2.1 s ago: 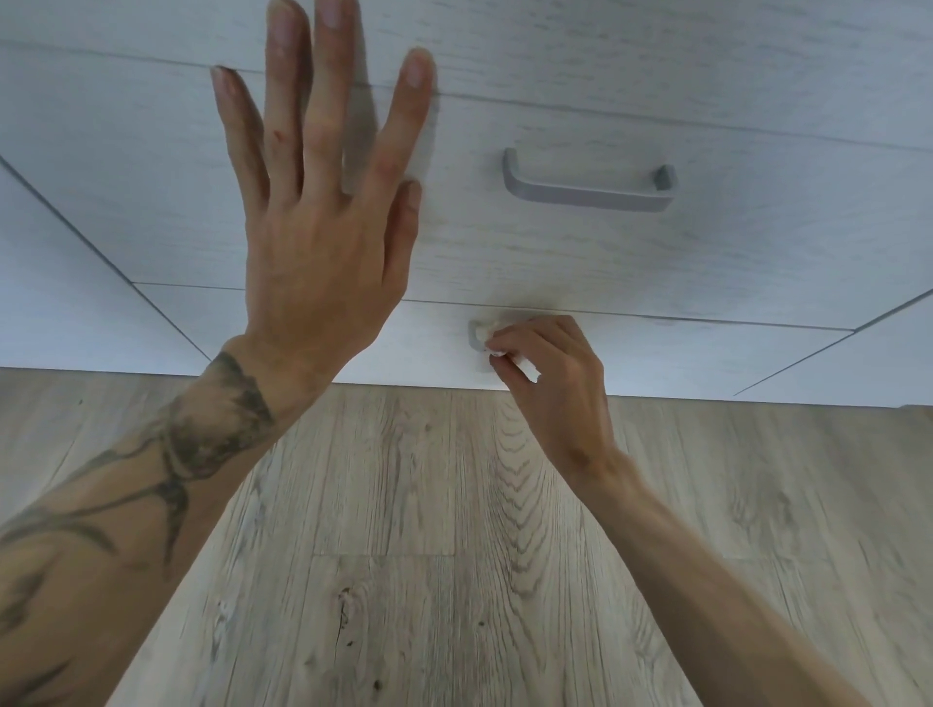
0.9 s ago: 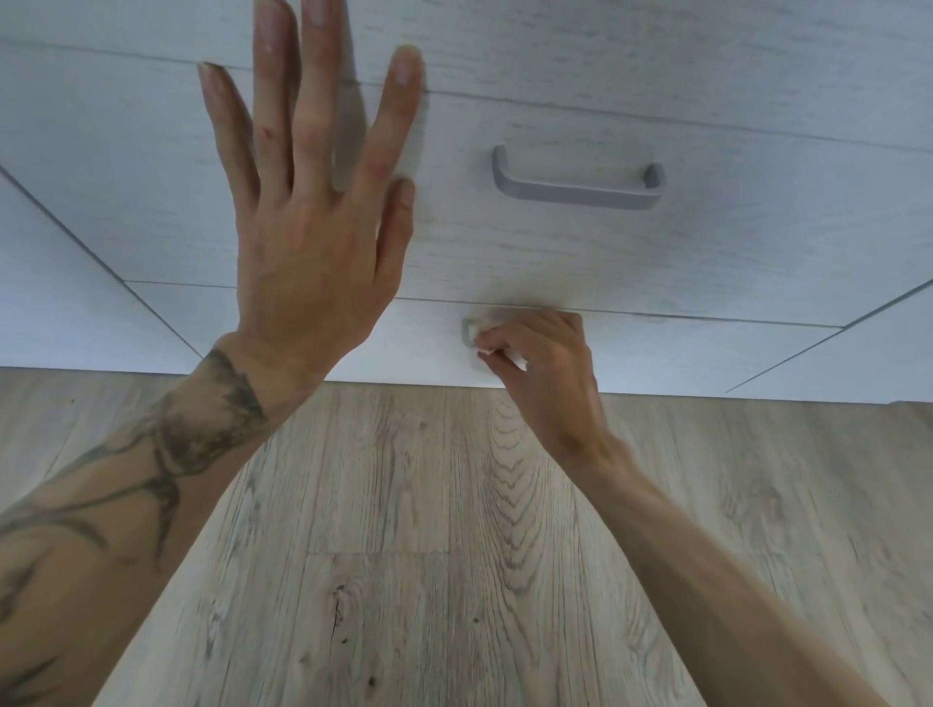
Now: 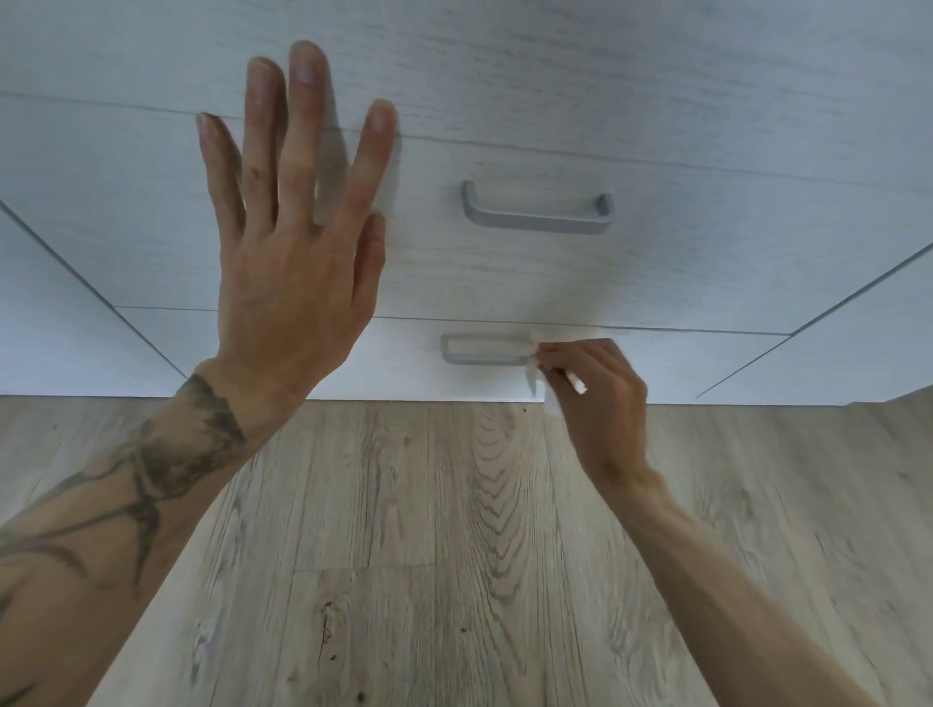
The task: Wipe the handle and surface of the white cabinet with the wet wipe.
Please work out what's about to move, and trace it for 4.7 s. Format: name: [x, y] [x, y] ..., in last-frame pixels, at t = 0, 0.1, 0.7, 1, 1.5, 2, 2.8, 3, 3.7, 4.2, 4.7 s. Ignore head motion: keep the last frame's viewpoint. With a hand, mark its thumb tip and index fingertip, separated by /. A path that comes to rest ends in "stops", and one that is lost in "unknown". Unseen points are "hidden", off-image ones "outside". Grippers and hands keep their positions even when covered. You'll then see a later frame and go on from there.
white wet wipe: [538, 373] [482, 368] [468, 380] [13, 162] hidden hidden hidden hidden hidden hidden hidden
left hand: [354, 197]/[340, 103] [354, 197]/[340, 102] [291, 210]/[306, 80] outside unknown
right hand: [551, 363]/[548, 355] [490, 367]/[488, 363] [486, 357]/[481, 332] [77, 154]/outside unknown

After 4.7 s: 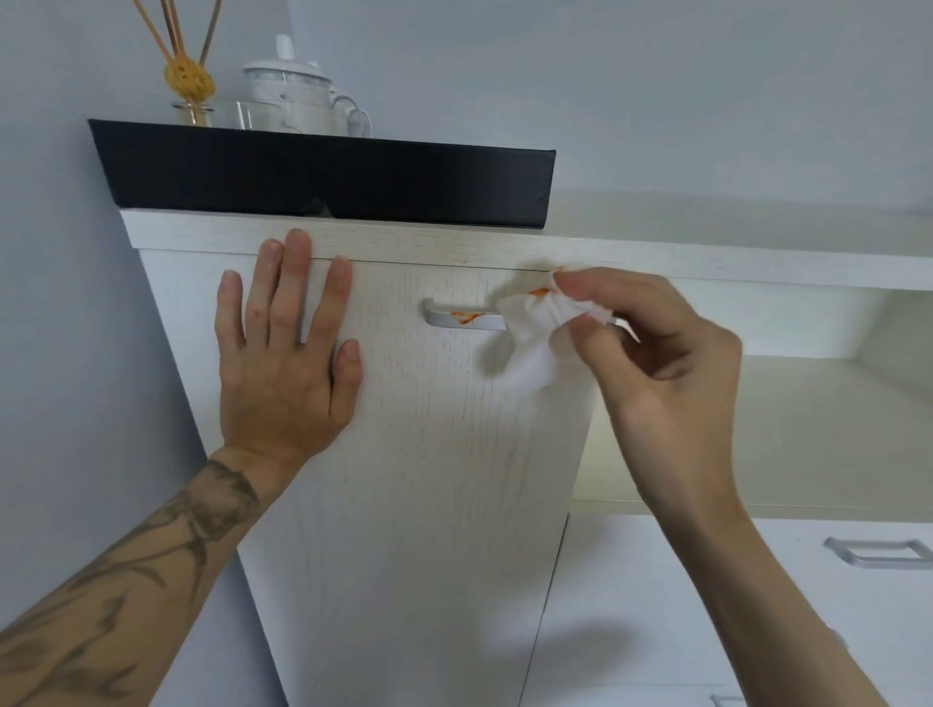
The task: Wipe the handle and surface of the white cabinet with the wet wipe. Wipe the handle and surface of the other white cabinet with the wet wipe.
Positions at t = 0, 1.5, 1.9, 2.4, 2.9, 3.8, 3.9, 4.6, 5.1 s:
white wet wipe: [539, 328] [432, 304] [441, 301] [465, 304] [528, 313] hidden hidden hidden hidden
right hand: [572, 322]/[564, 295] [447, 319]/[442, 304] [455, 318]/[452, 301] [474, 318]/[467, 304] [550, 323]/[543, 311] unknown

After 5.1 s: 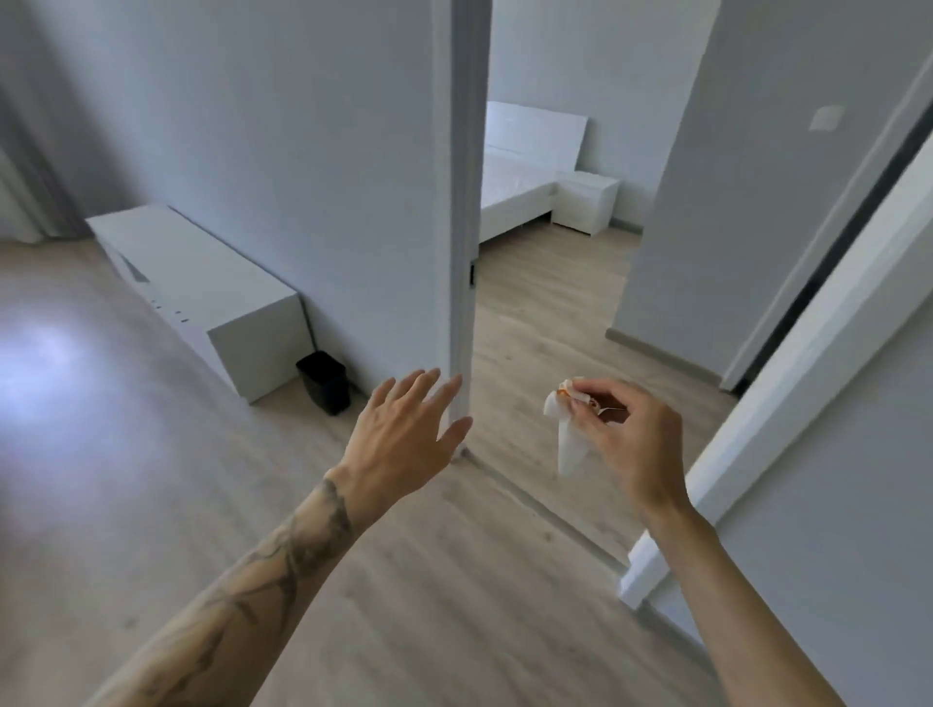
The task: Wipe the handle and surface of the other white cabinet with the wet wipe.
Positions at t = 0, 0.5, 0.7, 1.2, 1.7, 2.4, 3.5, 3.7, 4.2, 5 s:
white wet wipe: [570, 420] [202, 299] [124, 271] [28, 218] [61, 186] [121, 216] [180, 320] stops
left hand: [470, 414]/[458, 366] [115, 317]/[102, 289] [26, 288]/[8, 265] outside [2, 190]/[2, 178] [107, 209]/[125, 213] [169, 295]/[176, 287] stops
right hand: [565, 399]/[568, 387] [198, 285]/[197, 277] [120, 260]/[116, 250] [27, 210]/[25, 202] [61, 180]/[63, 176] [128, 215]/[125, 209] [180, 323]/[181, 316] stops

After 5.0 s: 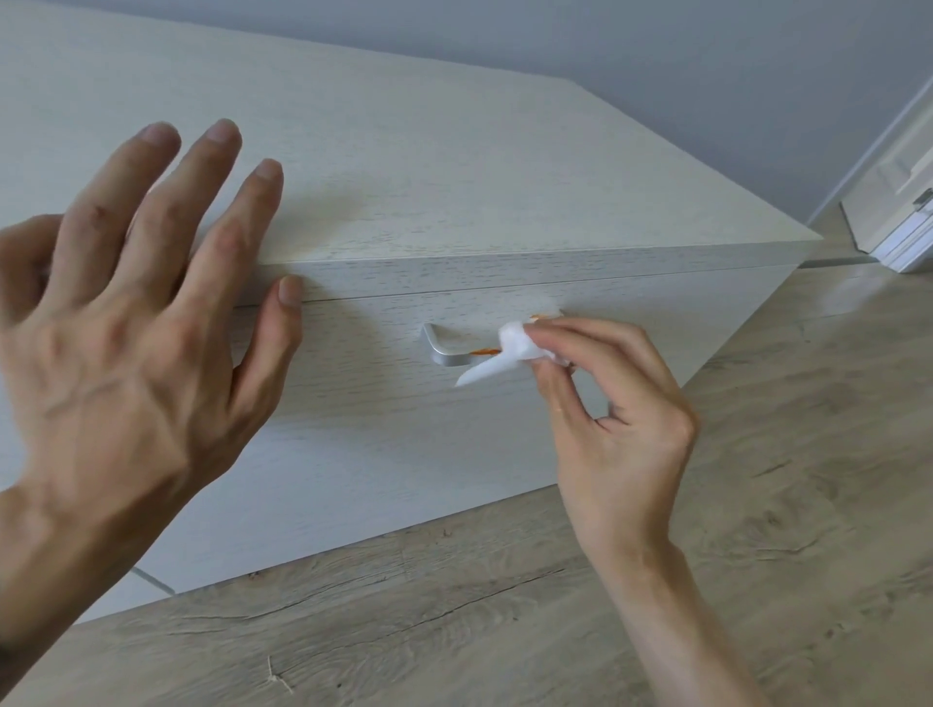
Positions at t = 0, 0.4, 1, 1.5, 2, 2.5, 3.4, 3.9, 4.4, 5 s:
white wet wipe: [513, 347] [457, 358] [444, 358] [421, 355] [485, 352] [534, 348] [453, 349] [396, 395] outside outside
left hand: [271, 277]/[261, 177] [262, 280]/[252, 177] [271, 277]/[252, 177] [268, 276]/[246, 180] [270, 274]/[244, 180] [265, 273]/[243, 178] [260, 282]/[242, 183] [91, 378]/[93, 233] unknown
right hand: [551, 359]/[541, 334] [495, 366]/[485, 341] [469, 361]/[471, 338] [449, 360]/[448, 340] [512, 364]/[527, 341] [551, 356]/[562, 331] [483, 362]/[484, 333] [432, 387]/[444, 366] outside outside

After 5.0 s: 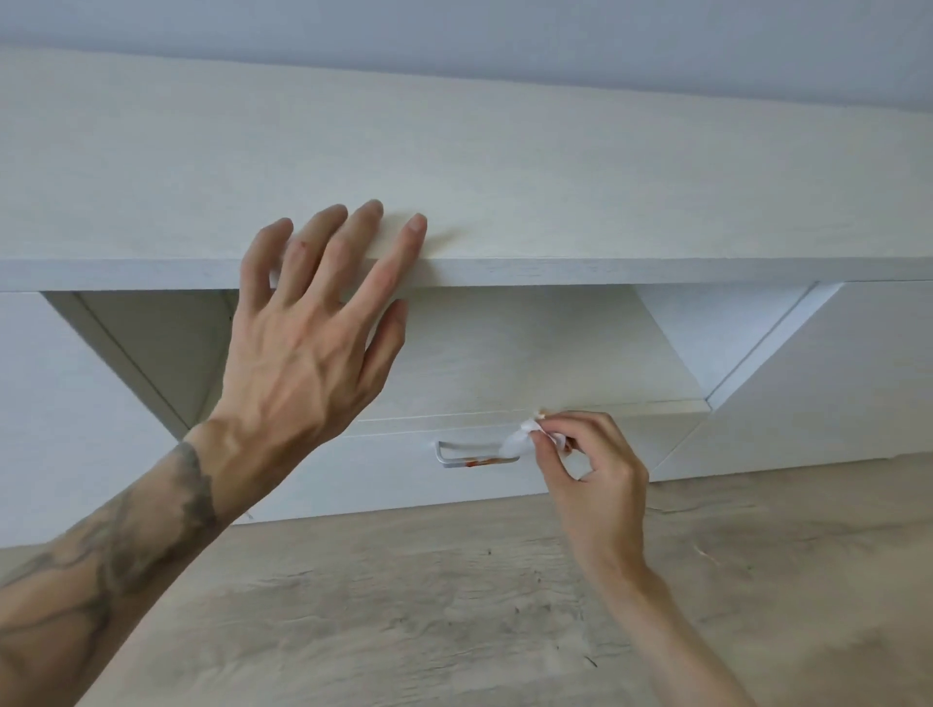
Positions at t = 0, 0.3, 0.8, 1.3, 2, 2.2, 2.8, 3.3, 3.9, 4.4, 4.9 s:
white wet wipe: [528, 436] [500, 456] [479, 459] [493, 457] [469, 454] [476, 458] [451, 463] [469, 459] [502, 457] [447, 453] [441, 455]
right hand: [539, 440]/[539, 430] [507, 463]/[505, 449] [484, 470]/[485, 450] [499, 470]/[500, 451] [479, 470]/[480, 451] [486, 470]/[484, 450] [461, 479]/[455, 463] [473, 474]/[475, 458] [501, 477]/[503, 463] [450, 473]/[448, 461] [447, 472]/[446, 459]

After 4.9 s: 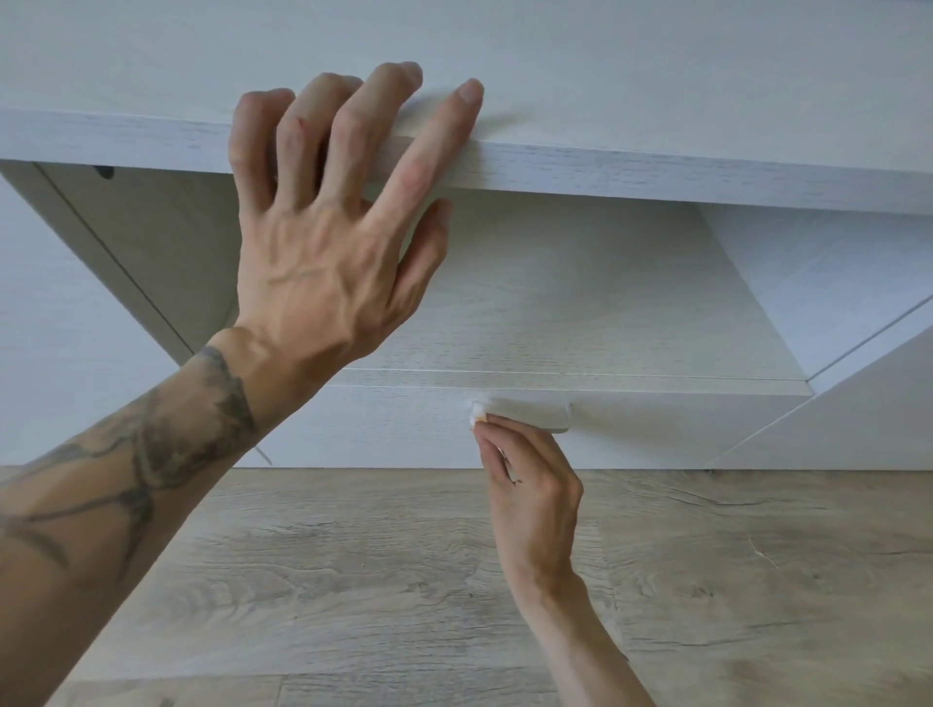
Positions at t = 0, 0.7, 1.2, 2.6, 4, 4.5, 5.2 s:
white wet wipe: [478, 417] [566, 390] [33, 283] outside outside outside outside
left hand: [418, 185]/[427, 77] [381, 207]/[410, 85] outside outside outside outside outside
right hand: [484, 438]/[485, 422] [560, 410]/[574, 386] [54, 313]/[23, 294] outside outside outside outside

